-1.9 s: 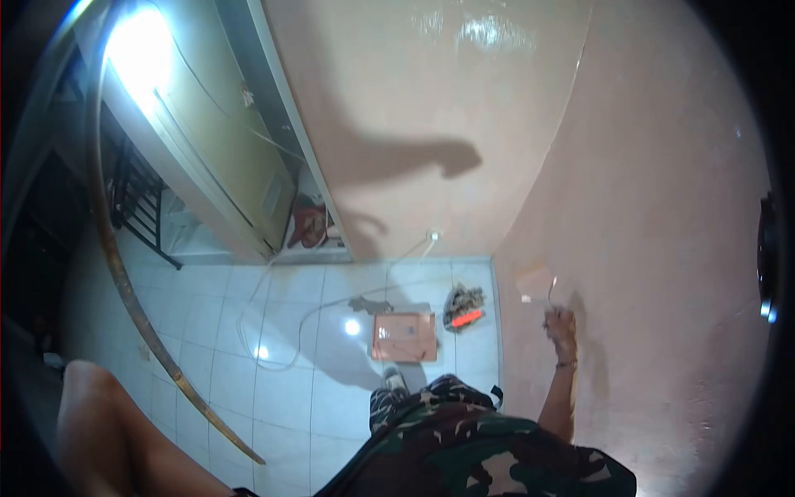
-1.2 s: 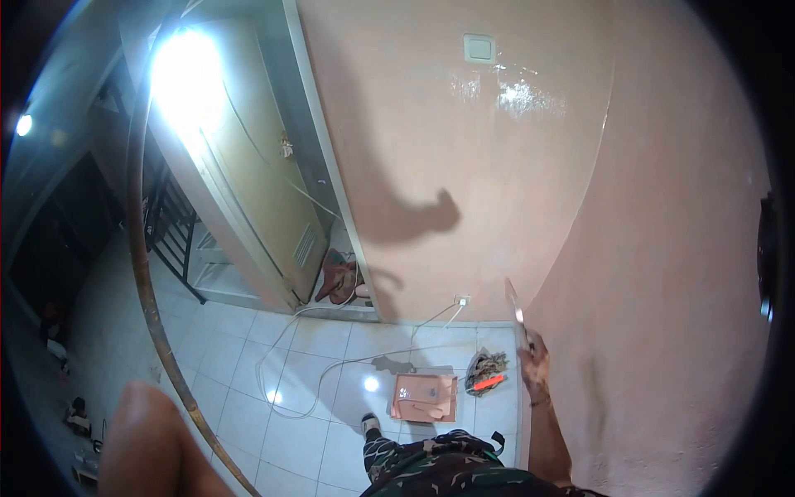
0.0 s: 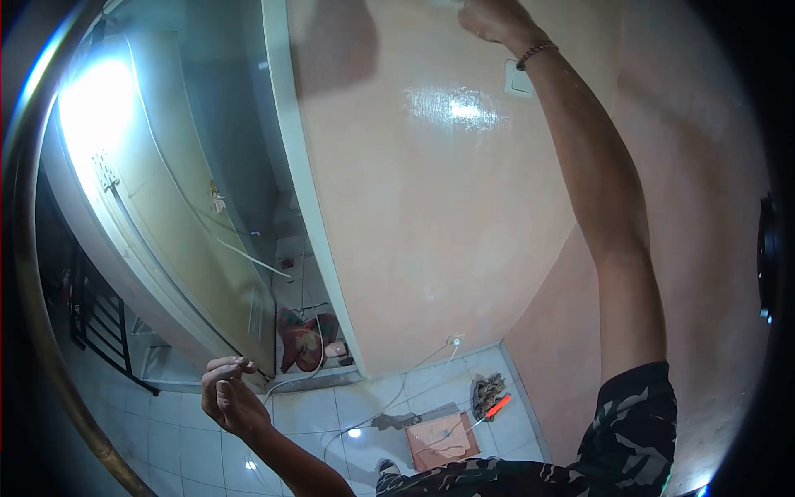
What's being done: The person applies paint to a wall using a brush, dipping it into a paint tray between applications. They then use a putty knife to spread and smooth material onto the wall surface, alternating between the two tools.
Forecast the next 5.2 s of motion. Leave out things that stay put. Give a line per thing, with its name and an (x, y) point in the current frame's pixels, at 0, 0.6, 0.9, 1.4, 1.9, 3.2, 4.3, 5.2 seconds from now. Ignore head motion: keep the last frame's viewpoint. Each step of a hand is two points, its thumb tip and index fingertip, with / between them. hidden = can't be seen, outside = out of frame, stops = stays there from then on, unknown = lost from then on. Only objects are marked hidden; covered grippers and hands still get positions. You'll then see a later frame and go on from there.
wide paint brush: (445, 4) (476, 407) (441, 434) (429, 431) (457, 424) (449, 429) (438, 426) (459, 434)
left hand: (218, 384)/(234, 367) (384, 451)/(381, 451) (404, 496)/outside stops
right hand: (480, 15)/(475, 13) (485, 420)/(487, 411) (456, 441)/(450, 436) (438, 433)/(430, 432) (467, 429)/(463, 425) (463, 432)/(456, 428) (441, 429)/(444, 432) (468, 441)/(468, 442)

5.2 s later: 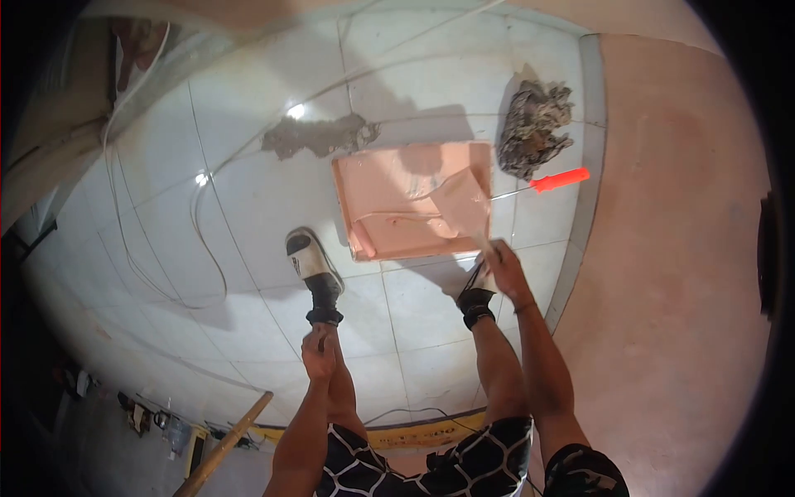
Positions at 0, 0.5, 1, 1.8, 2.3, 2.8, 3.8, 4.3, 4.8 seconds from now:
wide paint brush: (470, 216) (554, 424) hidden hidden hidden hidden hidden hidden hidden
left hand: (329, 339)/(324, 333) (285, 454)/(286, 434) outside/(174, 486) (141, 472)/(148, 455) (141, 457)/(144, 432) outside outside/(288, 462) outside outside/(191, 461)
right hand: (487, 252)/(485, 248) (537, 455)/(566, 433) unknown

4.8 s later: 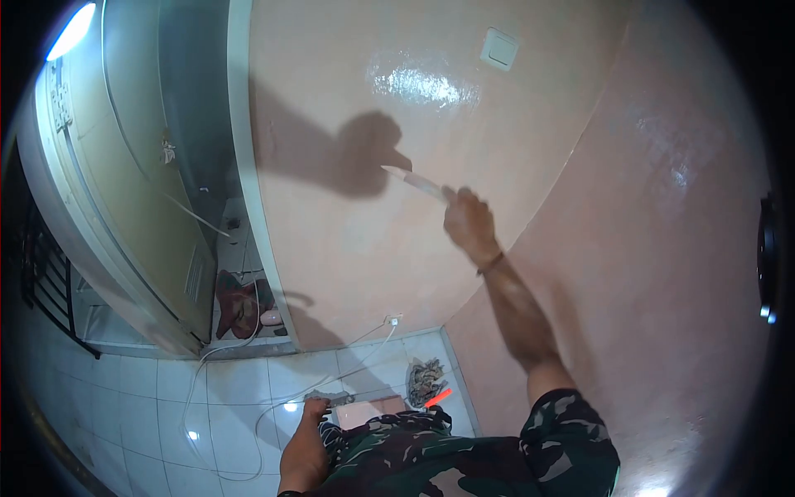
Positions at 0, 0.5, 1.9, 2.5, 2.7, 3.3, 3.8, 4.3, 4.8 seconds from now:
wide paint brush: (420, 183) hidden (276, 165) (272, 79) (273, 41) (318, 14) outside (358, 162) (376, 191)
left hand: (330, 400)/(329, 399) (333, 399)/(333, 398) (300, 407)/(302, 408) (305, 407)/(308, 407) (305, 406)/(308, 407) (304, 406)/(306, 407) (308, 394)/(309, 395) (308, 400)/(310, 400) (313, 391)/(315, 391)
right hand: (452, 201)/(450, 188) outside (298, 146)/(302, 140) (291, 47)/(304, 40) outside (349, 44)/(348, 25) outside (397, 143)/(394, 141) outside

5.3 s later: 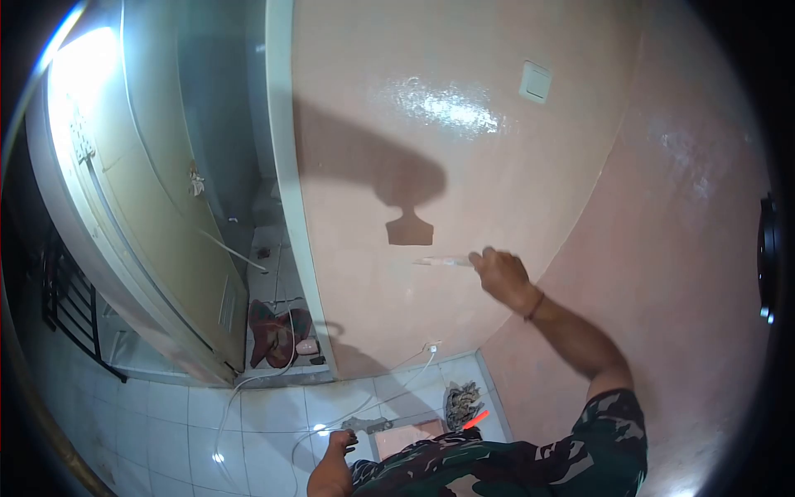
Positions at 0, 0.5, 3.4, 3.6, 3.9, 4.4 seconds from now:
wide paint brush: (447, 261) hidden hidden outside (448, 180) (465, 206)
right hand: (486, 253)/(480, 243) outside unknown

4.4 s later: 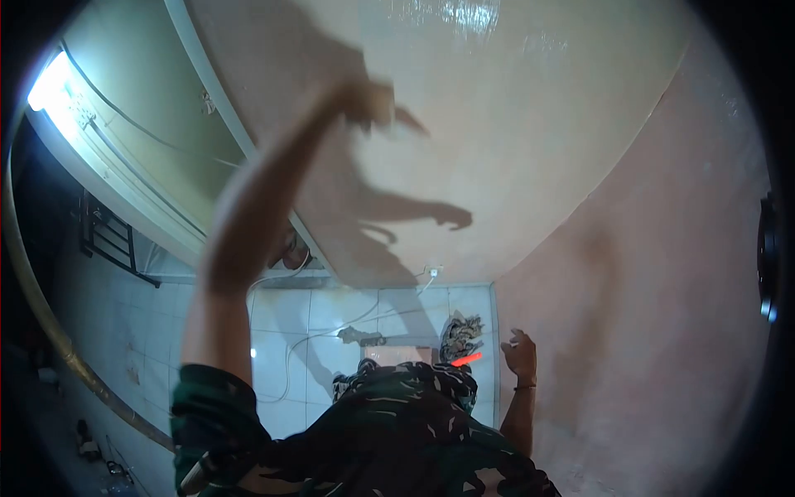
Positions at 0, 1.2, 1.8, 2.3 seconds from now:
wide paint brush: (405, 118) (377, 303) (386, 294) (388, 289)
left hand: (382, 121)/(375, 122) (375, 310)/(377, 312) (385, 299)/(386, 301) (386, 300)/(388, 301)
right hand: (502, 346)/(513, 330) (420, 385)/(422, 383) (406, 394)/(407, 393) (411, 388)/(411, 387)

